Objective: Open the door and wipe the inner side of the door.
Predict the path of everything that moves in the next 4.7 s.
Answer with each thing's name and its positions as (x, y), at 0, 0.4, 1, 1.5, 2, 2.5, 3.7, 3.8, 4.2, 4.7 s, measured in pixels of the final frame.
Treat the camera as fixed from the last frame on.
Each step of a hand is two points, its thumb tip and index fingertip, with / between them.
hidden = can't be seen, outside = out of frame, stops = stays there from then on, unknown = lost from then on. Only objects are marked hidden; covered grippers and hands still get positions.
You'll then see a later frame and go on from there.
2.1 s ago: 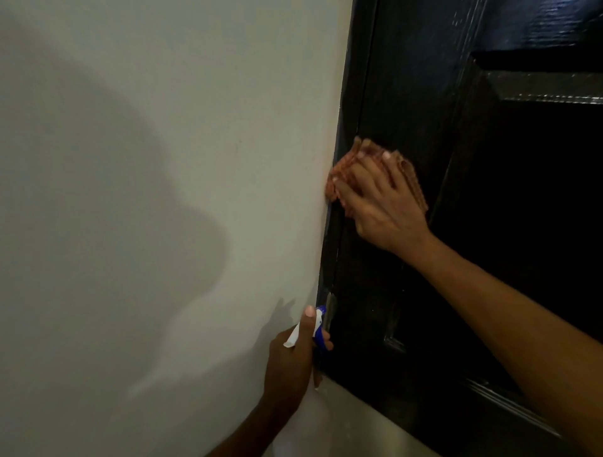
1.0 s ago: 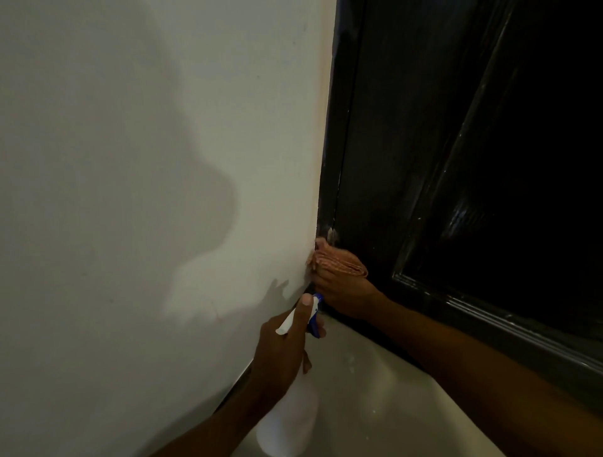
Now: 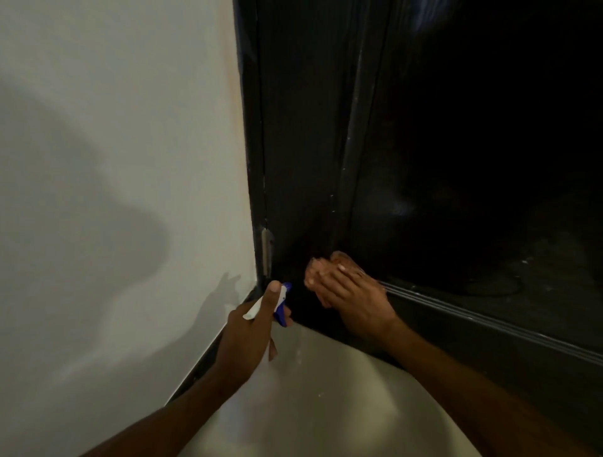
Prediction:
white spray bottle with blue nozzle: (262, 372) (312, 359) (329, 370) (310, 407) (301, 418) (313, 399) (402, 362) (405, 365) (369, 364) (455, 353)
orange checkered cloth: (332, 273) (468, 187) (378, 270) (447, 360) (347, 309) (428, 354) (511, 332) (499, 328) (401, 292) outside
left hand: (281, 284)/(296, 310) (330, 275)/(344, 302) (333, 280)/(348, 304) (332, 308)/(340, 330) (315, 308)/(325, 324) (337, 303)/(343, 326) (455, 273)/(444, 305) (455, 272)/(444, 303) (404, 263)/(404, 291) (502, 257)/(488, 301)
right hand: (358, 305)/(330, 274) (466, 218)/(475, 168) (381, 298)/(358, 270) (454, 389)/(423, 365) (350, 341)/(328, 310) (432, 380)/(403, 356) (494, 371)/(484, 328) (474, 359)/(463, 319) (392, 317)/(380, 286) (561, 332)/(585, 285)

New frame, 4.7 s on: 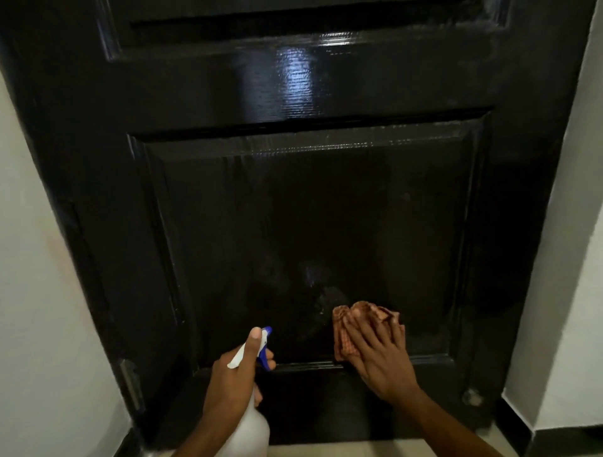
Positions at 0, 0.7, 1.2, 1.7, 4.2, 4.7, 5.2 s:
white spray bottle with blue nozzle: (250, 416) (243, 400) (261, 379) (297, 419) outside outside (415, 428)
orange checkered cloth: (363, 325) (299, 310) (299, 256) (426, 328) hidden hidden (468, 351)
left hand: (255, 331)/(273, 361) (239, 313)/(264, 340) (251, 287)/(277, 315) (300, 323)/(321, 353) (334, 377)/(347, 405) (408, 377)/(423, 409) (412, 345)/(429, 378)
right hand: (350, 356)/(348, 318) (316, 336)/(297, 308) (282, 304)/(281, 261) (417, 353)/(417, 317) unknown

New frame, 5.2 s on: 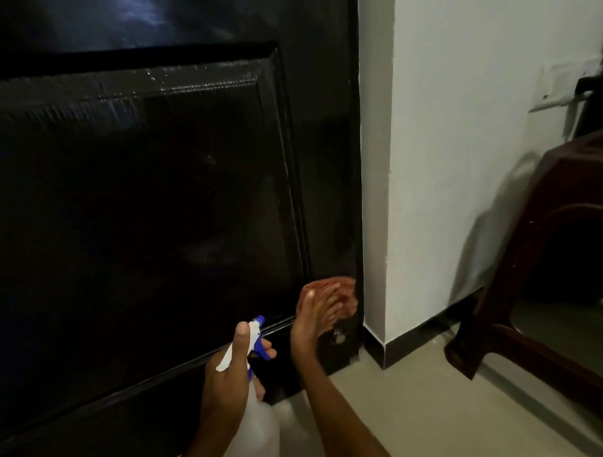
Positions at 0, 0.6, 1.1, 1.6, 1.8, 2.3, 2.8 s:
white spray bottle with blue nozzle: (253, 410) (262, 368) (241, 278) (231, 197) (230, 160) outside outside
orange checkered cloth: (330, 298) (345, 293) (330, 193) (323, 116) (321, 107) outside outside
left hand: (244, 325)/(272, 349) (247, 281)/(278, 307) (225, 187)/(262, 224) (209, 97)/(259, 152) (207, 70)/(258, 128) outside outside
right hand: (308, 293)/(336, 291) (333, 278)/(359, 284) (304, 212)/(338, 196) (290, 117)/(324, 104) (283, 131)/(313, 103) outside outside

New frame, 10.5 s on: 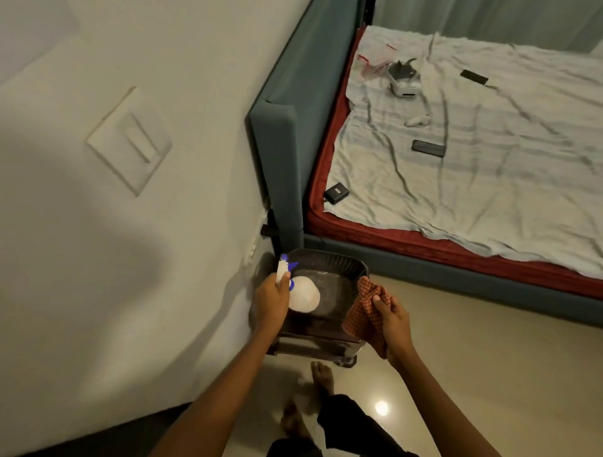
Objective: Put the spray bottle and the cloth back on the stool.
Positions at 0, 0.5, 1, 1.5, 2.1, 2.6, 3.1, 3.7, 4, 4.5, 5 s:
white spray bottle with blue nozzle: (299, 289) (304, 273) stops
orange checkered cloth: (366, 315) (362, 295) (368, 296) (354, 284) (327, 287) (317, 304) (299, 292) (298, 281) (299, 275) (293, 282) (293, 279)
left hand: (287, 273)/(286, 277) (301, 268)/(295, 272) (309, 267)/(302, 270) (332, 280)/(330, 252) (296, 282)/(294, 280) (296, 291)/(297, 291) (283, 276)/(281, 275) (288, 263)/(284, 261) (287, 262)/(283, 259) (279, 262)/(279, 261) (273, 261)/(277, 262)
right hand: (377, 300)/(372, 295) (372, 283)/(366, 281) (376, 284)/(371, 281) (360, 277)/(355, 272) (362, 280)/(359, 275) (353, 301)/(356, 295) (305, 319)/(316, 294) (298, 296)/(310, 271) (311, 284)/(310, 272) (307, 292)/(304, 288) (299, 300)/(302, 283)

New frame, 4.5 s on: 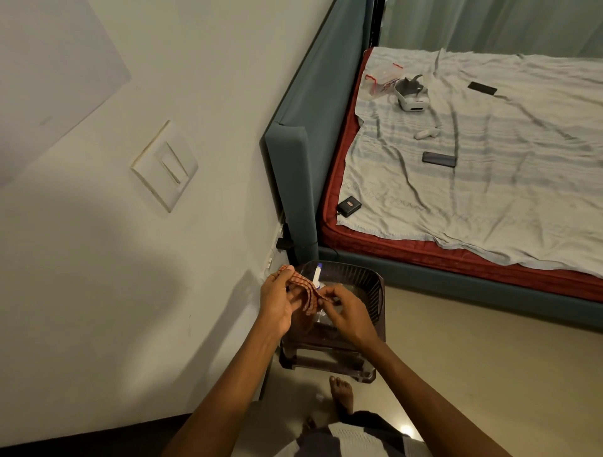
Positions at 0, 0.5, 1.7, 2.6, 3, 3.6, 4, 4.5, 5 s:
orange checkered cloth: (306, 290) (307, 287) (324, 323) (319, 319) (336, 324) (331, 327) (327, 328) (334, 326) (331, 323)
left hand: (293, 271)/(293, 271) (288, 270)/(291, 272) (280, 327)/(282, 330) (313, 353)/(313, 353) (351, 365)/(348, 362) (346, 346)/(339, 339) (356, 336)/(350, 338) (343, 339)/(336, 331) (320, 321)/(301, 313)
right hand: (320, 300)/(317, 296) (312, 307)/(315, 291) (366, 289)/(360, 290) (350, 290)/(345, 290) (371, 300)/(364, 300) (359, 327)/(345, 322) (359, 322)/(351, 317) (366, 322)/(360, 319) (366, 329)/(362, 325)

